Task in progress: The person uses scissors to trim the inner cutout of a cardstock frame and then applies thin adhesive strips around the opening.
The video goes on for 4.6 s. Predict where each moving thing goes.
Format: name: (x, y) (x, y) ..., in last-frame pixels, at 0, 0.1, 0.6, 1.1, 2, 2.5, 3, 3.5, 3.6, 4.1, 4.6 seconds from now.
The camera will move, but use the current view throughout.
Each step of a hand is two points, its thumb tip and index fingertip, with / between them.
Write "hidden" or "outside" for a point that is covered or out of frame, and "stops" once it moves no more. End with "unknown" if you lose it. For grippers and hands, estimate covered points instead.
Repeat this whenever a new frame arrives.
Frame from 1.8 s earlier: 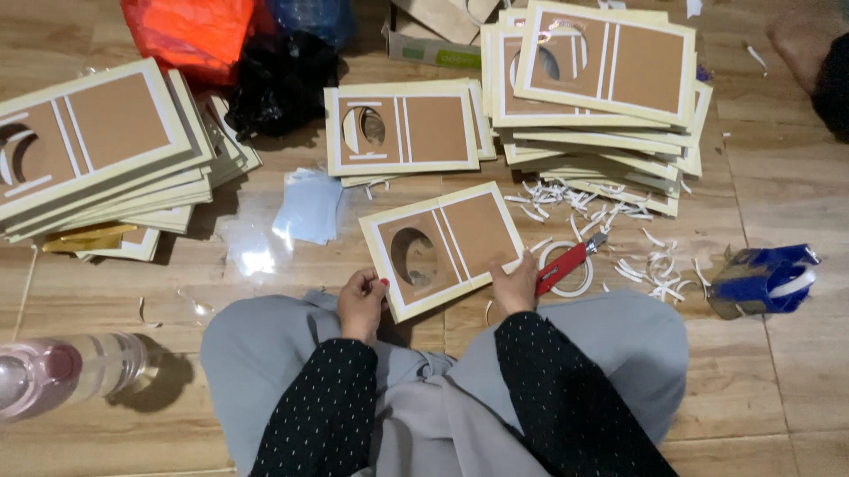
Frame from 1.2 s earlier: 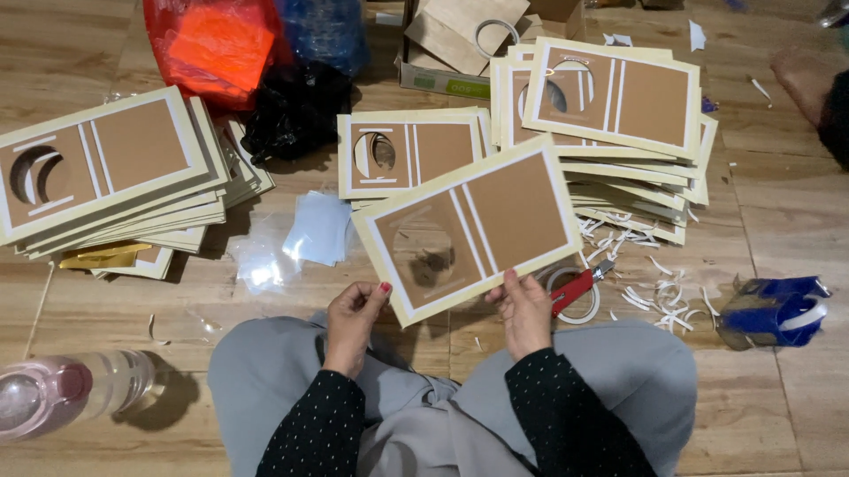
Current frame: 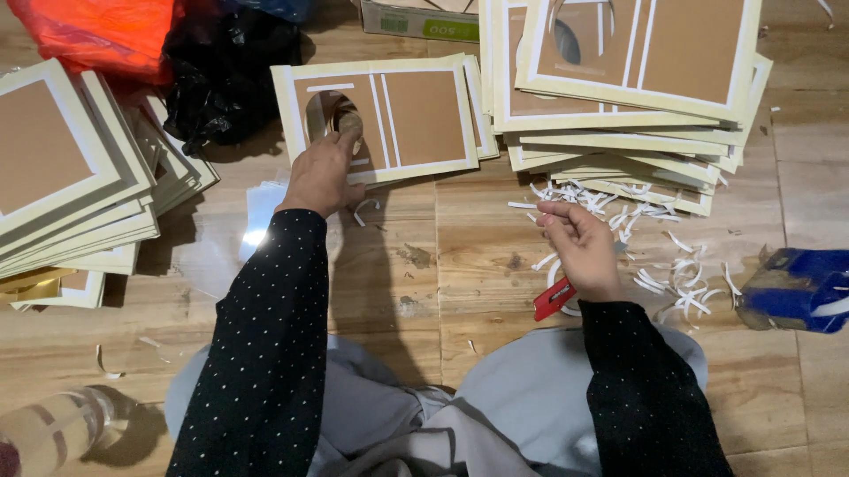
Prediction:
brown cardstock frame with oval cutout: (379, 119) (372, 132) (414, 290) (415, 303) (413, 319) (420, 306) (410, 323) (410, 314) (409, 313) (409, 300) (443, 248)
thin white tape backing strip: hidden hidden (391, 341) (390, 351) (392, 381) (398, 368) (398, 390) (398, 379) (396, 376) (390, 360) (402, 305)
thin white tape backing strip: (330, 87) (320, 99) (353, 278) (356, 288) (351, 306) (359, 285) (351, 313) (351, 299) (352, 295) (351, 279) (398, 193)
left hand: (363, 188)/(356, 136) (355, 207)/(348, 151) (400, 357)/(393, 336) (318, 312)/(329, 319) (415, 353)/(401, 363) (381, 310)/(384, 321) (368, 306)/(369, 305) (363, 296)/(379, 298) (356, 291)/(381, 293) (273, 298)/(349, 295) (285, 304)/(349, 310)
right hand: (545, 220)/(539, 205) (546, 223)/(541, 210) (503, 266)/(500, 256) (504, 271)/(500, 260) (502, 279)/(495, 267) (509, 272)/(502, 258) (502, 271)/(494, 259) (500, 267)/(494, 256) (500, 268)/(493, 257) (505, 260)/(498, 248) (530, 246)/(528, 232)

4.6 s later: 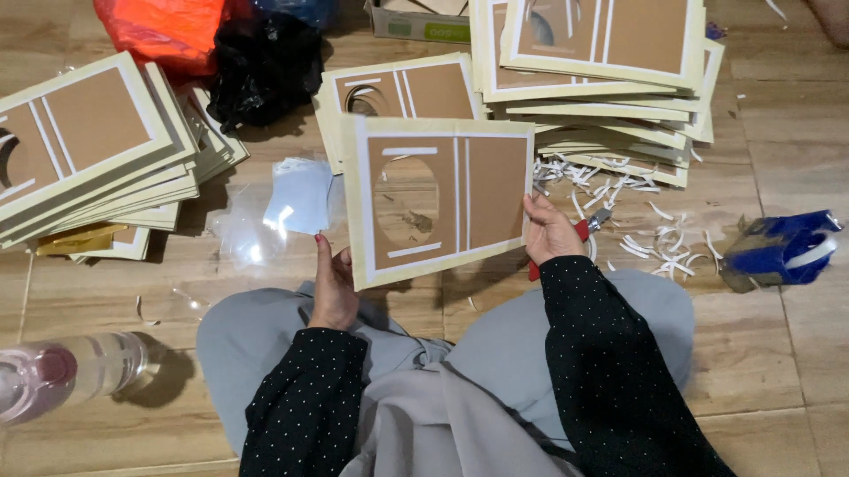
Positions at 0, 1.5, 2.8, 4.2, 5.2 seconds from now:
brown cardstock frame with oval cutout: (448, 197) (432, 216) stops
red utility knife: (582, 232) (582, 232) (441, 279) (453, 282) (454, 281)
thin white tape backing strip: (410, 151) (389, 203) stops
left hand: (316, 240)/(368, 252) (382, 247)/(363, 244) (397, 292)/(370, 238) stops
right hand: (523, 196)/(521, 186) (500, 196)/(503, 191) (421, 267)/(407, 253) (418, 280)/(404, 268) (420, 277)/(404, 265)

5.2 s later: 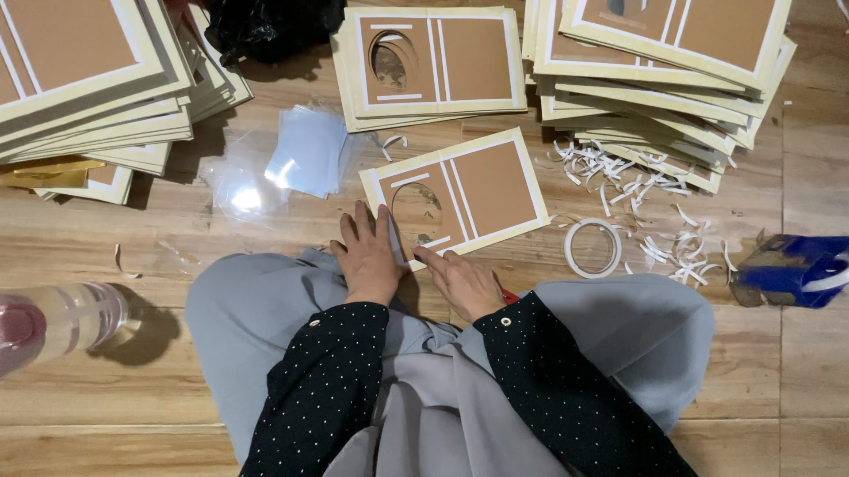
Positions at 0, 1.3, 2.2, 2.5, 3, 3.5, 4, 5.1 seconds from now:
red utility knife: (471, 274) hidden (473, 277) (474, 277) (525, 262) (446, 227) (443, 227) hidden
thin white tape backing strip: (410, 180) (410, 180) (410, 180) (410, 180) (413, 184) (414, 182) (414, 182) (432, 171)
right hand: (433, 265)/(416, 249) (435, 275)/(415, 260) (436, 266)/(416, 251) (436, 264)/(417, 249) (551, 200)/(560, 181) (405, 205)/(398, 188) (403, 202)/(394, 191) (452, 181)/(443, 159)

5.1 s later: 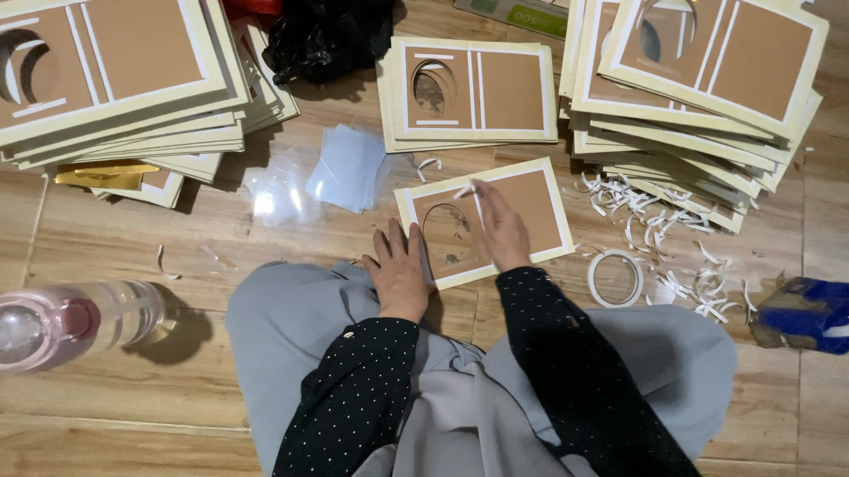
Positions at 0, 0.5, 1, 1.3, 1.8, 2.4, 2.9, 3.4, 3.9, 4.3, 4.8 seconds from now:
red utility knife: hidden (614, 239) (641, 262) (645, 267) (639, 272) stops
clear plastic sheet: hidden hidden hidden (353, 168) (352, 174) (449, 259) (447, 267) (443, 272) (471, 244) (460, 248) (452, 257)
clear plastic sheet: hidden hidden hidden hidden (351, 174) (448, 258) (446, 267) (434, 275) (382, 229) (283, 190) (279, 201)
left hand: (429, 291)/(413, 229) (360, 203)/(308, 174) (373, 193)/(332, 155) (334, 184)/(329, 181) (339, 201)/(334, 202) (434, 243)/(437, 238) (438, 253)/(432, 250) (441, 254)/(429, 259) (382, 209)/(382, 201) (319, 205)/(259, 169) (426, 254)/(424, 257)
right hand: (484, 202)/(476, 180) (612, 229)/(626, 215) (606, 232)/(639, 219) (596, 232)/(617, 219) (558, 221)/(566, 205) (467, 260)/(467, 262) (463, 254)/(464, 255) (451, 258)/(450, 273) (500, 232)/(495, 228) (483, 242)/(485, 239) (473, 250)/(475, 248)

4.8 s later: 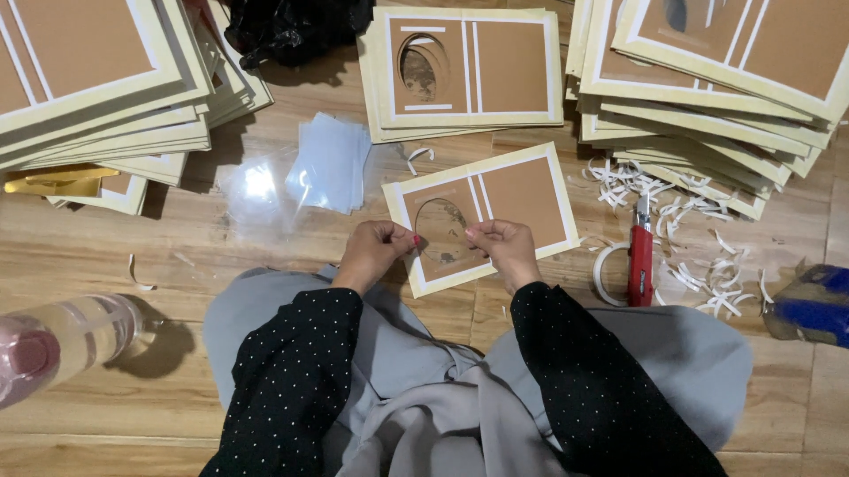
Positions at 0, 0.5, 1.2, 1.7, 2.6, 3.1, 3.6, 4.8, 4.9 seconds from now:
left hand: (415, 239)/(414, 242) (413, 239)/(413, 245) (390, 227)/(389, 233) (388, 228)/(389, 234) (392, 231)/(390, 236) (392, 233)/(391, 237) (393, 235)/(391, 238) (404, 245)/(396, 243) (405, 247)/(396, 243)

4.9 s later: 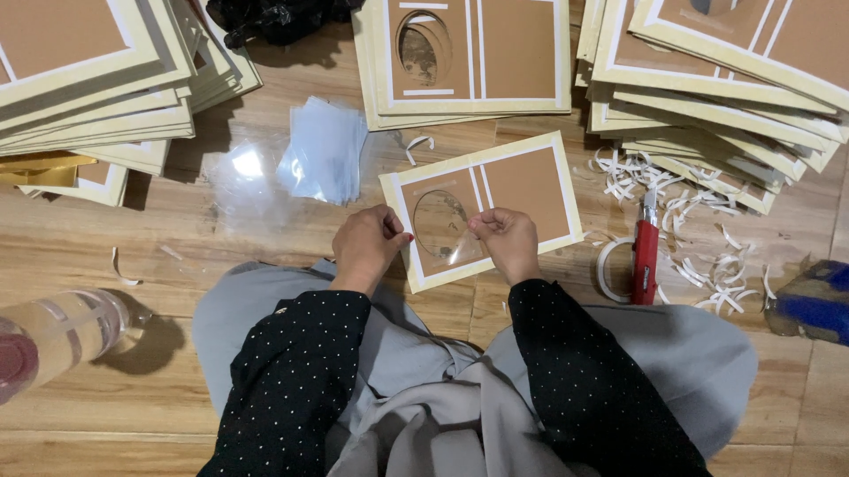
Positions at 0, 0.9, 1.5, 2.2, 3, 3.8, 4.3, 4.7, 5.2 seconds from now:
brown cardstock frame with oval cutout: (480, 209) (480, 209) (480, 209) (480, 209) (480, 208) outside outside stops
brown cardstock frame with oval cutout: (472, 50) (472, 50) (472, 50) (472, 50) (472, 50) (472, 50) (472, 50) (487, 24) (502, 82)
clear plastic sheet: (442, 232) (443, 227) (444, 227) (452, 215) (438, 215) outside outside stops
left hand: (406, 239)/(397, 235) (412, 233)/(396, 234) (436, 266)/(415, 203) (447, 311)/(440, 266) (409, 249)/(405, 245) (321, 161)/(274, 136) (395, 113)/(379, 58) (431, 97)/(440, 61) (441, 162)/(448, 128)
right hand: (470, 224)/(469, 221) (474, 226)/(480, 224) (474, 227)/(456, 195) (484, 284)/(463, 264) (529, 241)/(561, 226) (785, 100)/(766, 94) (630, 167)/(619, 158) (574, 174)/(563, 162) (584, 189)/(572, 178)

